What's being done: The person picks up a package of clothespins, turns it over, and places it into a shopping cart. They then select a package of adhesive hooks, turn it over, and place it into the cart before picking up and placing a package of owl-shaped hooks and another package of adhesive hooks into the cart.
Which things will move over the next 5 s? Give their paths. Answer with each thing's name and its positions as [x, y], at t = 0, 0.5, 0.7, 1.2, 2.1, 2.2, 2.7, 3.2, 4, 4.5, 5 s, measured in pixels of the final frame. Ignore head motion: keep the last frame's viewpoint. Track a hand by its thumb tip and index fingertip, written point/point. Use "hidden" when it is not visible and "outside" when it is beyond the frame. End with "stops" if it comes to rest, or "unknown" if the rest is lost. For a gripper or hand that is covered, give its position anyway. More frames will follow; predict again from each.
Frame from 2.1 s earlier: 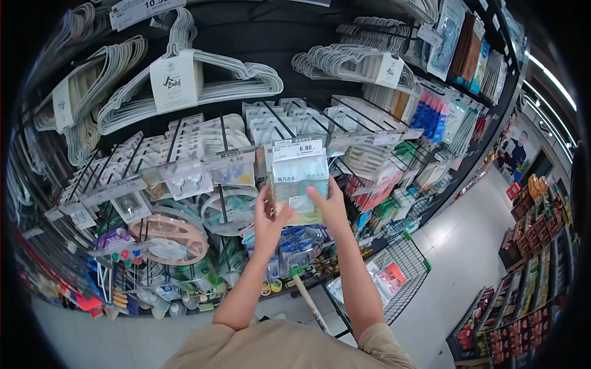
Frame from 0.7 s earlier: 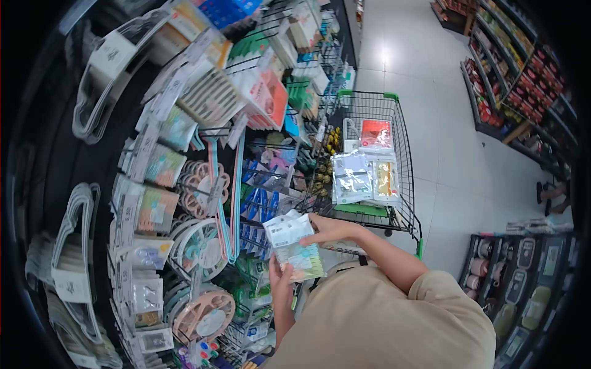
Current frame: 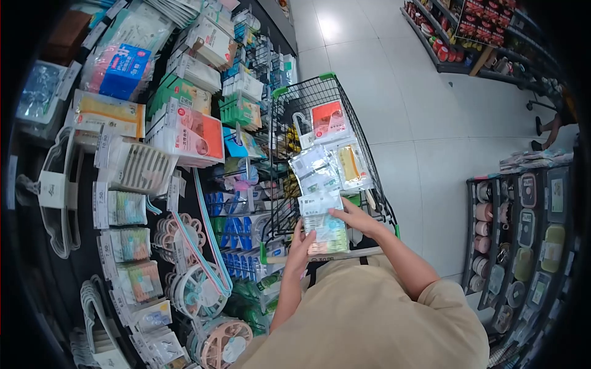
bunch of green-blue clothespin packs: [324, 222] [326, 200] [332, 189] [345, 168] [356, 166] stops
left hand: [314, 231]/[305, 220] [313, 198]/[310, 194] [319, 189]/[316, 186] [276, 221]/[268, 212] [274, 232]/[270, 229] [273, 233]/[269, 229] [274, 234]/[269, 232] [278, 239]/[273, 236] [279, 246]/[277, 244] [277, 251]/[275, 247] [277, 260]/[275, 256]
right hand: [330, 214]/[332, 202] [330, 203]/[337, 194] [337, 188]/[341, 184] [344, 167]/[351, 166] [359, 174]/[366, 172] [360, 176]/[366, 174] [359, 196]/[360, 189] [365, 208]/[365, 203] [368, 209]/[373, 208] [367, 211]/[372, 210] [368, 217]/[374, 217]

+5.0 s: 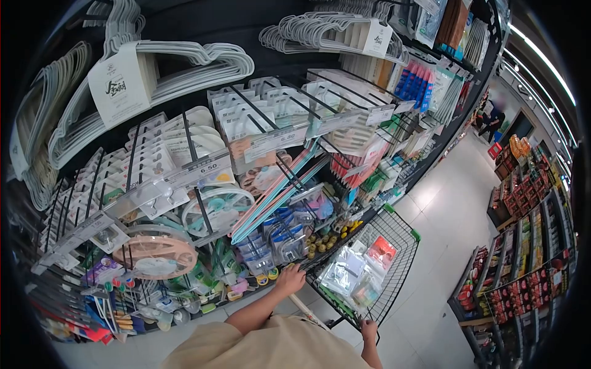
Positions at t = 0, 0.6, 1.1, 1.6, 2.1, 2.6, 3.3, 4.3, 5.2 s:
bunch of peach clothespin packs: [248, 143] [248, 143] [248, 143] [248, 143] [254, 134] [254, 141] [258, 150] [271, 170] [283, 190]
right hand: [363, 320]/[362, 324] [362, 320]/[362, 325] [358, 298]/[357, 301] [308, 197]/[312, 184] [258, 142]/[270, 141] [254, 143]/[273, 126] [270, 149]/[274, 140] [277, 165]/[282, 148] [294, 188]/[292, 164]

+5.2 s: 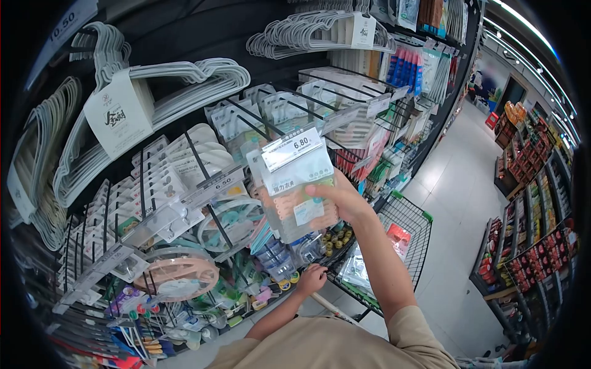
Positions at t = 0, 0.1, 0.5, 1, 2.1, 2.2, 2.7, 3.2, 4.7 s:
bunch of peach clothespin packs: [297, 194] [295, 198] [317, 226] [364, 268] [389, 278] [393, 279] [388, 272] [393, 269] [391, 281]
left hand: [325, 274]/[326, 269] [325, 274]/[326, 269] [326, 274]/[326, 269] [328, 259]/[330, 254] [346, 267]/[342, 252] [339, 271]/[335, 259] [338, 276]/[336, 272] stops
right hand: [309, 190]/[302, 167] [306, 197]/[300, 166] [330, 235]/[323, 199] [371, 266]/[364, 260] [391, 282]/[387, 281] [394, 282]/[390, 281] [389, 275]/[392, 279] [396, 270]/[396, 275] [392, 283]/[389, 284]

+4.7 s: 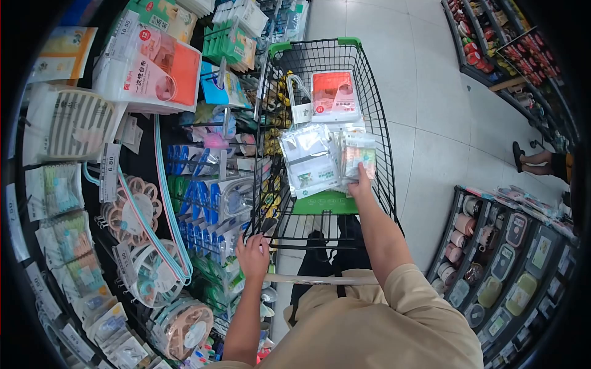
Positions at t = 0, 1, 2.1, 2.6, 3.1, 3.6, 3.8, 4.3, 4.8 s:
bunch of peach clothespin packs: [358, 157] [360, 145] stops
left hand: [264, 242]/[261, 236] [263, 242]/[260, 238] [260, 246]/[258, 241] [261, 250]/[262, 245] [258, 250]/[258, 249] [248, 256]/[247, 252] [250, 262]/[250, 257] [271, 263]/[269, 255] [268, 263]/[263, 253]
right hand: [360, 163]/[360, 161] [361, 162]/[356, 167] [342, 228]/[343, 219] [343, 227]/[344, 219] [344, 227]/[346, 220] [342, 227]/[345, 226] [343, 223]/[345, 225] [327, 222]/[326, 220] [327, 228]/[326, 223]

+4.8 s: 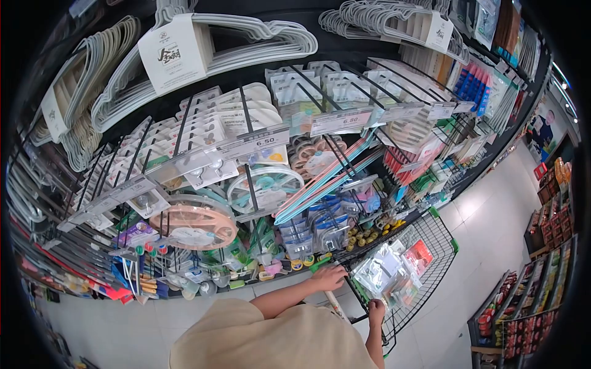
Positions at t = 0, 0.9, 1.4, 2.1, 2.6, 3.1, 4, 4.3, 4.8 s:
white pack of blue adhesive hooks: [260, 147] [260, 147] [260, 147] [260, 147] [260, 147] [256, 134] [265, 149] [270, 159] [274, 169]
left hand: [343, 282]/[346, 275] [345, 281]/[349, 275] [346, 281]/[349, 276] [329, 265]/[335, 260] [291, 269]/[297, 263] [282, 272]/[288, 266] [284, 274]/[289, 268] [286, 275]/[291, 270] [289, 276]/[294, 270]
right hand: [372, 303]/[372, 301] [373, 302]/[372, 300] [370, 301]/[370, 299] [353, 244]/[352, 235] [291, 155]/[294, 136] [262, 126]/[265, 117] [267, 127]/[263, 127] [280, 134]/[271, 126] [279, 153]/[277, 141]

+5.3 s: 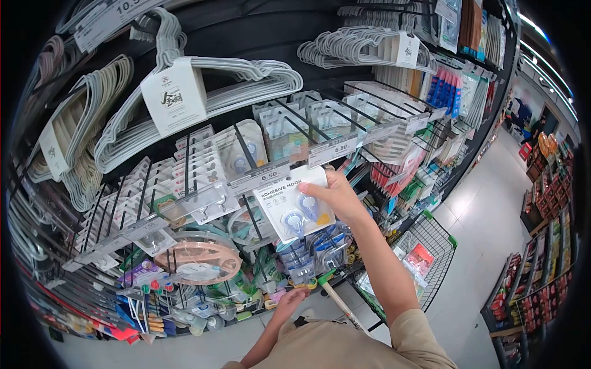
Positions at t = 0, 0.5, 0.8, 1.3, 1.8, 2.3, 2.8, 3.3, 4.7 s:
white pack of blue adhesive hooks: [295, 205] [343, 249] [366, 273] [374, 283] [370, 305] [398, 300] [398, 306] [388, 308] [395, 309]
left hand: [303, 294]/[307, 289] [312, 287]/[317, 280] [335, 284]/[330, 256] [364, 289]/[364, 278] [372, 293]/[370, 290] [367, 278]/[368, 269] [357, 293]/[358, 285] [356, 298]/[355, 291] [357, 298]/[357, 291]
right hand: [303, 187]/[299, 185] [361, 244]/[356, 235] [385, 268]/[383, 261] [403, 280]/[406, 278] [397, 305]/[396, 298] [412, 306]/[410, 305] [405, 309]/[403, 309] [394, 311]/[393, 310] [397, 315]/[391, 316]

